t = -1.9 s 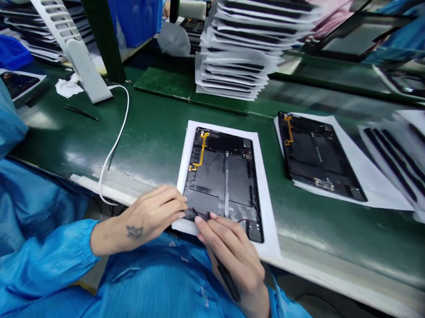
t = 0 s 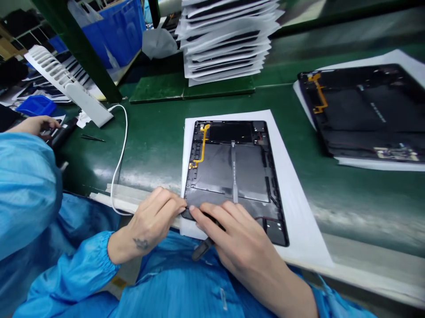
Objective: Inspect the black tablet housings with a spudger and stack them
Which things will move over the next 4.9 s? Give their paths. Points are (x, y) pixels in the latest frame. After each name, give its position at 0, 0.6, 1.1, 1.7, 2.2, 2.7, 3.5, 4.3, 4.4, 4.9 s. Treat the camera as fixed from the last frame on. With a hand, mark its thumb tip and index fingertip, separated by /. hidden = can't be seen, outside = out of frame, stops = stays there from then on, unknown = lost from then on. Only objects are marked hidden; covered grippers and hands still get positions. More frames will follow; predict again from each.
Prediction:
black spudger: (203, 248) (198, 248) (200, 249) hidden hidden hidden hidden (296, 264) (262, 275) (234, 290)
left hand: (179, 207)/(188, 208) (172, 211)/(184, 204) (184, 209)/(177, 217) (188, 215)/(179, 217) (185, 219)/(192, 194) (187, 215)/(192, 194) (187, 214)/(192, 195) (167, 214)/(181, 205) (170, 217)/(184, 208) (173, 218)/(189, 210)
right hand: (211, 223)/(191, 209) (201, 226)/(188, 210) (209, 225)/(190, 213) (204, 237)/(194, 202) (212, 223)/(184, 211) (214, 217)/(190, 209) (193, 220)/(195, 214) (269, 243)/(227, 208) (268, 277)/(213, 224) (217, 239)/(198, 226)

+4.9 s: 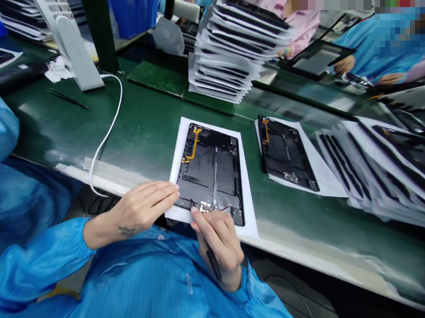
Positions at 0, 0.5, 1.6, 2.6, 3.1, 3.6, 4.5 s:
black tablet housing on white sheet: (212, 170) (212, 170) (212, 170) (200, 159) (223, 84) outside outside
black spudger: (211, 256) (217, 207) (240, 235) hidden hidden (244, 176) hidden
left hand: (165, 200)/(180, 195) (176, 211)/(187, 197) (187, 205)/(196, 199) (213, 140)/(199, 144) unknown
right hand: (197, 220)/(190, 208) (199, 198)/(190, 200) (215, 215)/(206, 212) unknown

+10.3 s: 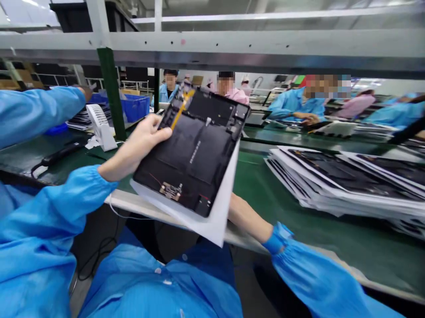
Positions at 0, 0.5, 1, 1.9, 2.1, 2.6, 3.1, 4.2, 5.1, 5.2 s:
black tablet housing on white sheet: (193, 148) (193, 188) stops
black spudger: (234, 208) (266, 222) (207, 228) (185, 240) (187, 239) (179, 219) (169, 228) (173, 228) (167, 238) (167, 238)
left hand: (171, 132)/(168, 127) (177, 178)/(178, 165) (164, 208)/(169, 215) (172, 202)/(169, 206) (170, 202)/(169, 206) (172, 200)/(173, 206) (167, 203)/(172, 203) (166, 198)/(168, 200) (154, 206)/(166, 199) (154, 210)/(167, 202)
right hand: (215, 201)/(208, 195) (249, 211)/(248, 204) (191, 209)/(184, 206) (177, 215)/(170, 203) (180, 213)/(173, 204) (186, 206)/(176, 207) (178, 205)/(171, 209) (180, 203)/(171, 199) (178, 210)/(166, 205) (177, 211)/(166, 205)

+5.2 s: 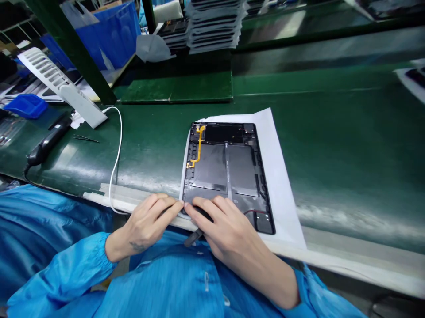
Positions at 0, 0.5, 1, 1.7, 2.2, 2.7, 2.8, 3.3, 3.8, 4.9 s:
black spudger: (193, 238) hidden hidden hidden hidden (243, 276) (234, 273) (232, 283) (255, 262) (224, 226)
left hand: (169, 214)/(185, 203) (175, 212)/(188, 200) (194, 218)/(198, 184) (195, 217)/(197, 187) (182, 211)/(183, 184) (166, 211)/(181, 203) (166, 211)/(183, 204) (173, 212)/(189, 204) (182, 221)/(196, 207) (173, 217)/(188, 208)
right hand: (202, 216)/(185, 206) (224, 211)/(198, 197) (216, 212)/(190, 205) (192, 215)/(191, 211) (208, 211)/(192, 192) (210, 241)/(202, 228) (207, 237)/(199, 227) (203, 234)/(195, 223) (223, 230)/(209, 221) (206, 215)/(196, 218)

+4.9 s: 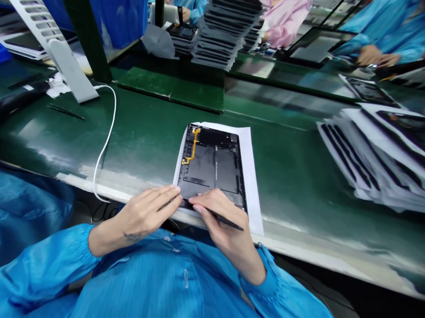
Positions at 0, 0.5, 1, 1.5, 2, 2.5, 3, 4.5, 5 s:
black tablet housing on white sheet: (212, 166) (212, 166) (212, 166) (218, 170) (252, 66) (209, 79) (209, 85) stops
black spudger: (216, 215) (234, 235) (266, 227) (261, 230) (285, 182) (229, 192) (321, 199) hidden hidden
left hand: (166, 206)/(180, 199) (188, 209)/(198, 198) (171, 180)/(185, 156) (207, 153)/(192, 133) (251, 18)/(243, 24) (218, 60)/(211, 49) (290, 126)/(297, 117) unknown
right hand: (200, 205)/(191, 207) (212, 218)/(202, 214) (236, 210)/(225, 208) (246, 217)/(229, 213) (270, 175)/(254, 175) (232, 182)/(222, 176) (310, 190)/(318, 178) unknown

